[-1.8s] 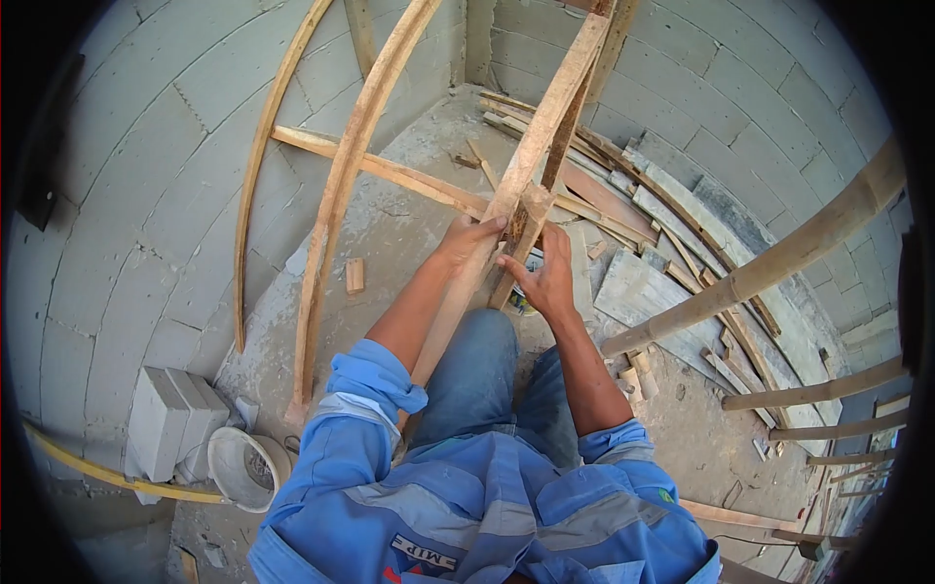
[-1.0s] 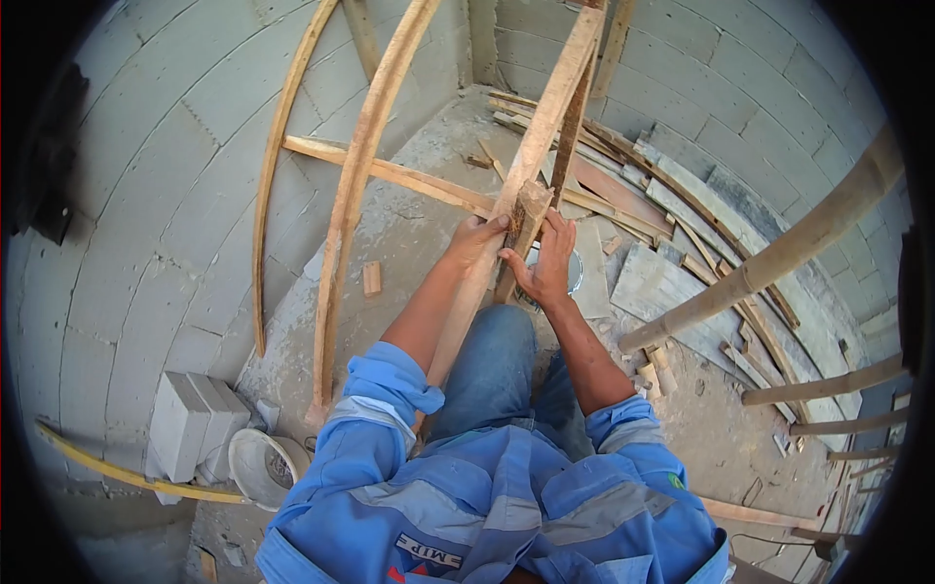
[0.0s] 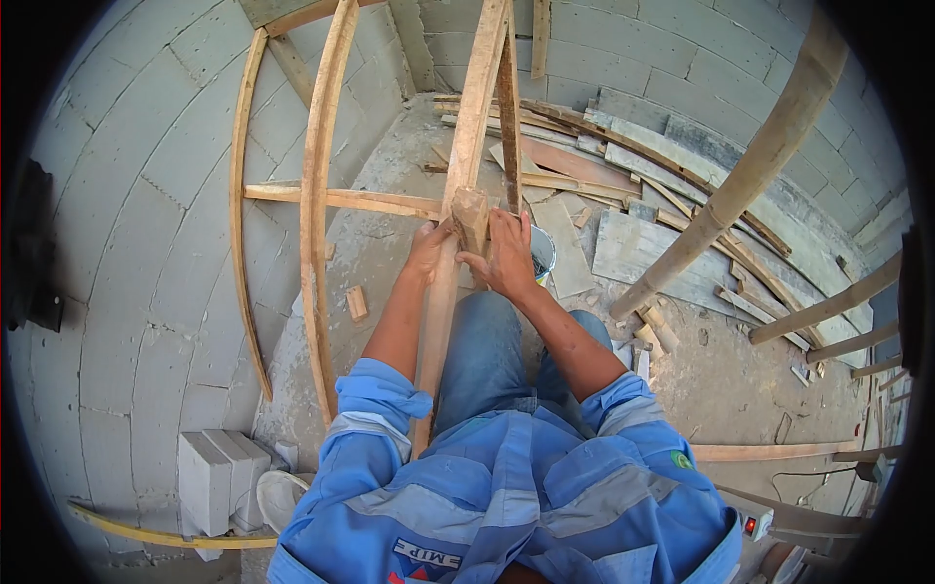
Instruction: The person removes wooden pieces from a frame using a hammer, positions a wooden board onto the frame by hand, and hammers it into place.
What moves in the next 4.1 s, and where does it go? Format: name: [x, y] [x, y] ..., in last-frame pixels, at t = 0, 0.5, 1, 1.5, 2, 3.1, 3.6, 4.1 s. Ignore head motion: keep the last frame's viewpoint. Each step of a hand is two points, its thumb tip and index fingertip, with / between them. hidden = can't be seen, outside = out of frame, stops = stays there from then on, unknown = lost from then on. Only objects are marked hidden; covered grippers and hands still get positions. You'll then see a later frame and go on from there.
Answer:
short wooden board: [470, 226] [464, 249] [482, 249] [470, 268] [485, 279] [604, 239] [598, 264] [565, 271]
small paint bucket of nails: [539, 254] [539, 254] [539, 254] [539, 254] [539, 254] [539, 254] [539, 254] [547, 230]
right hand: [460, 258]/[492, 211] [471, 283]/[482, 236] [486, 277]/[487, 236] [495, 263]/[486, 236] [492, 285]/[491, 260] [612, 229]/[642, 210] [604, 217]/[633, 212] [566, 248]/[564, 255]

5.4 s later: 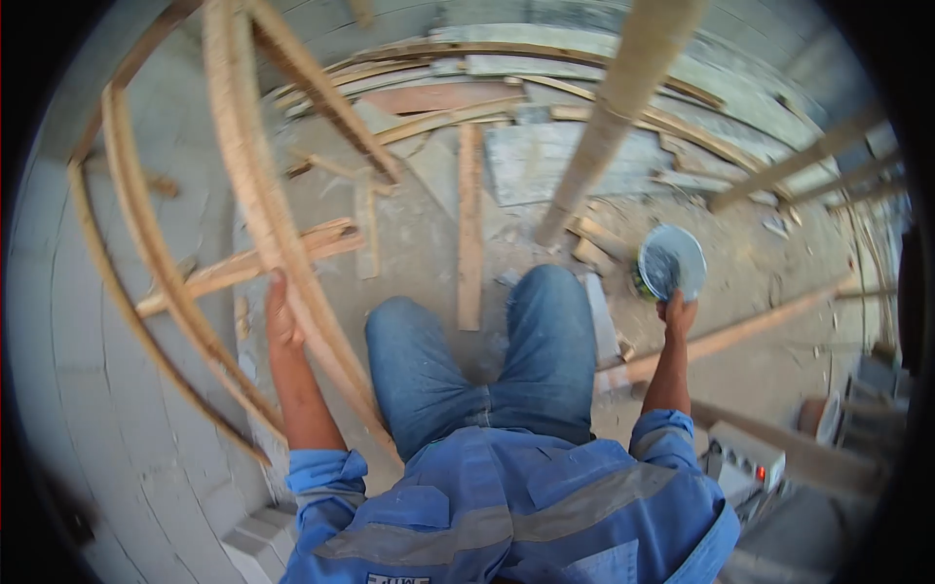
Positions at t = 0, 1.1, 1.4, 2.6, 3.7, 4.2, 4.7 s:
small paint bucket of nails: [669, 266] [651, 276] stops
claw hammer: hidden [476, 259] [408, 211] [409, 248] [409, 254] [417, 245] [389, 176]
left hand: [271, 273]/[294, 261] [278, 270]/[294, 256] [270, 269]/[289, 256] [291, 278]/[303, 264] [273, 269]/[291, 252] stops
right hand: [678, 286]/[678, 290] [487, 292]/[502, 306] [414, 241]/[430, 250] [409, 249]/[419, 272] [411, 264]/[426, 272] [406, 240]/[414, 240] [377, 216]/[386, 217]

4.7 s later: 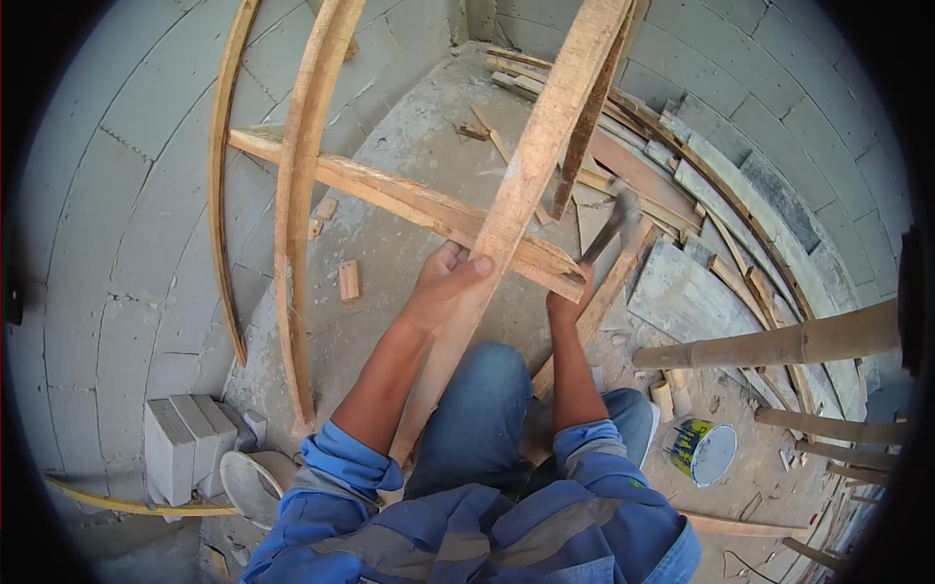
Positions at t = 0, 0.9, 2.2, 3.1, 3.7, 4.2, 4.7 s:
short wooden board: [602, 298] [602, 298] [602, 298] [602, 298] [602, 298] [604, 312] [669, 273]
claw hammer: [603, 237] [553, 240] [540, 299] [544, 303] [544, 342] [535, 338] hidden
right hand: [571, 263]/[569, 265] [545, 287]/[537, 296] [537, 305]/[538, 317] [536, 315]/[536, 328] [519, 360]/[513, 388] [597, 279]/[630, 289] [626, 285]/[646, 267]

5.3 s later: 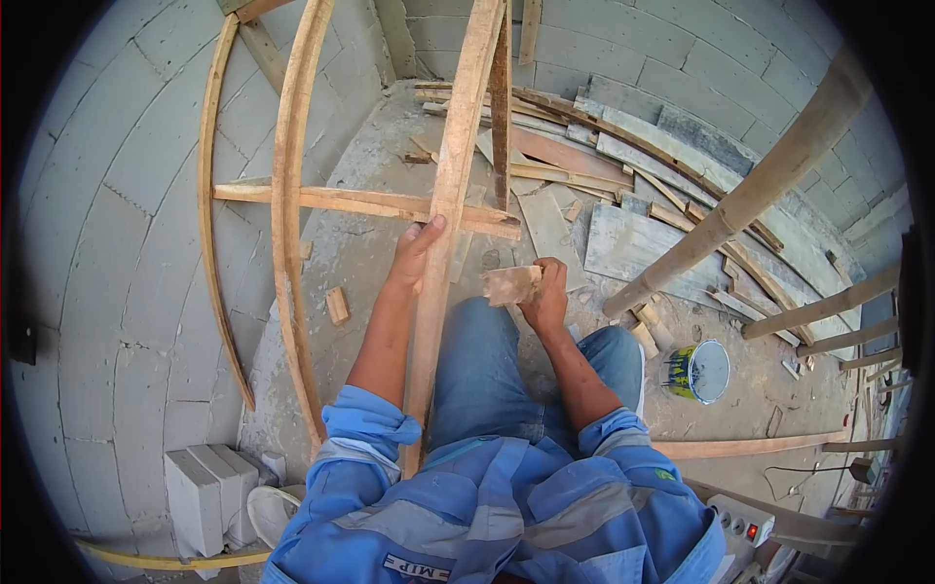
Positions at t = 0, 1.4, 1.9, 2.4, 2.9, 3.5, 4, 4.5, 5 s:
short wooden board: [511, 285] [499, 331] [462, 265] [457, 266] [462, 265] [463, 264] [457, 269] [456, 268] [453, 281]
left hand: [438, 215]/[449, 219] [438, 216]/[451, 219] [437, 218]/[447, 220] [439, 217]/[449, 217] [429, 215]/[441, 214] [434, 214]/[444, 213] [432, 216]/[444, 216] [441, 229]/[442, 238] [443, 234]/[453, 228]
right hand: [517, 291]/[537, 262] [513, 282]/[491, 292] [481, 242]/[457, 242] [482, 241]/[464, 244] [489, 233]/[467, 235] [488, 232]/[468, 232] [482, 235]/[465, 237] [480, 237]/[465, 238] [476, 232]/[460, 230]

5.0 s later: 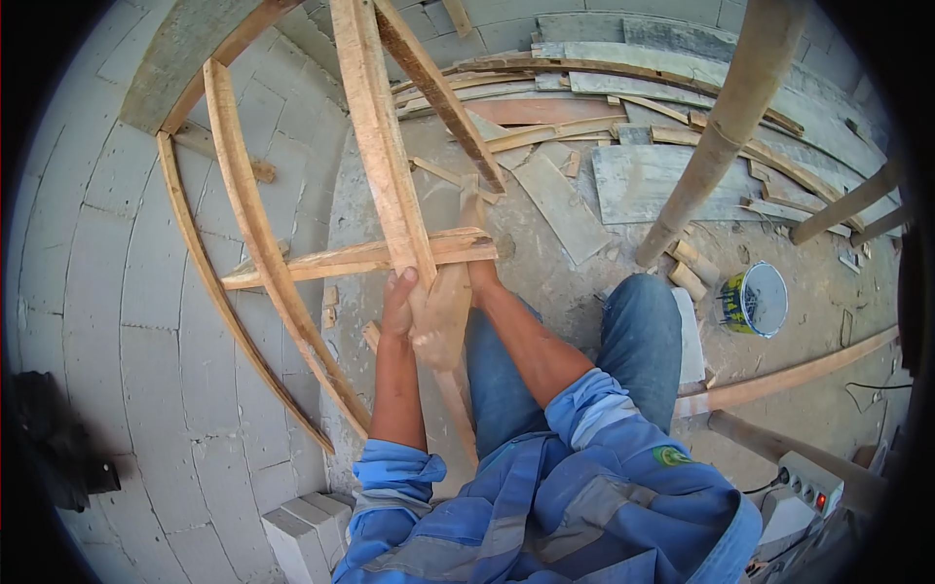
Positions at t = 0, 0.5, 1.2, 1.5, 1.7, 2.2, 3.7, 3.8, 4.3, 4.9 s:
short wooden board: [446, 304] [454, 307] [450, 286] [450, 285] [450, 287] [451, 288] [450, 292] [451, 292] [461, 282] [467, 274]
left hand: [409, 268]/[427, 251] [406, 268]/[422, 251] [403, 265]/[418, 253] [401, 268]/[419, 254] [402, 269]/[420, 254] [403, 269]/[417, 254] [405, 269]/[423, 252] [402, 270]/[419, 253] [390, 268]/[424, 249] [392, 264]/[425, 245]
right hand: [463, 236]/[449, 238] [480, 250]/[467, 260] [477, 227]/[459, 230] [477, 227]/[459, 231] [477, 229]/[459, 232] [477, 226]/[459, 228] [480, 236]/[461, 237] [478, 234]/[459, 235] [472, 230]/[457, 229] [470, 227]/[444, 230]

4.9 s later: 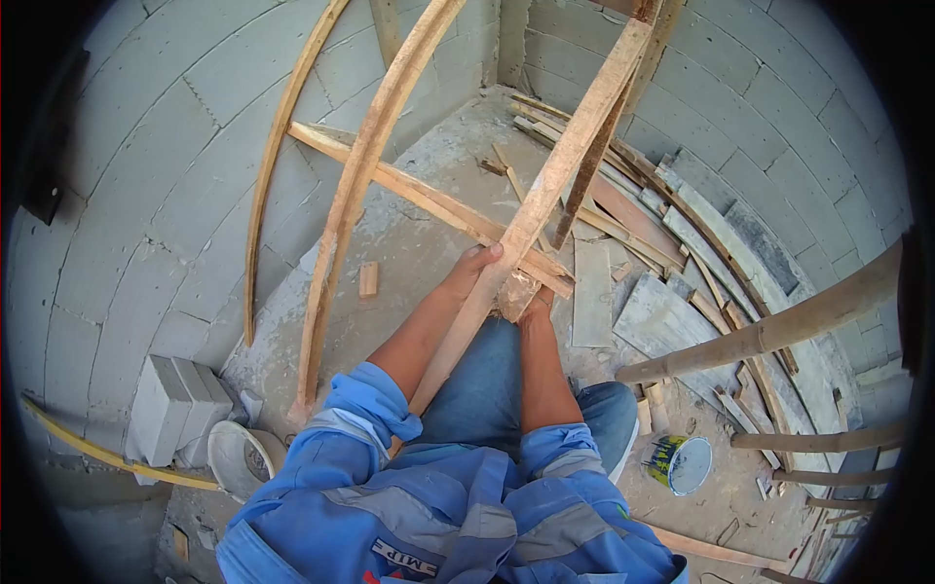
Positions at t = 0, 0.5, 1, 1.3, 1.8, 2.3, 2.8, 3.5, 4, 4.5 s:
short wooden board: [514, 293] [515, 298] [488, 292] [478, 296] [484, 292] [494, 285] [493, 286] [530, 283] [540, 287] [523, 278]
claw hammer: hidden hidden hidden hidden hidden hidden hidden hidden [534, 364] [661, 354]
left hand: [497, 246]/[517, 250] [496, 245]/[515, 248] [492, 244]/[509, 246] [489, 242]/[508, 242] [487, 242]/[502, 246] [490, 231]/[511, 238] [536, 308]/[505, 247] [536, 288]/[523, 247] [540, 289]/[524, 245] [535, 292]/[489, 248]
right hand: [547, 262]/[524, 247] [547, 266]/[528, 251] [543, 270]/[529, 260] [539, 277]/[523, 266] [539, 272]/[522, 260] [542, 268]/[524, 259] [540, 265]/[521, 256] [491, 423]/[502, 420] [532, 380]/[535, 390] [632, 393]/[641, 379]

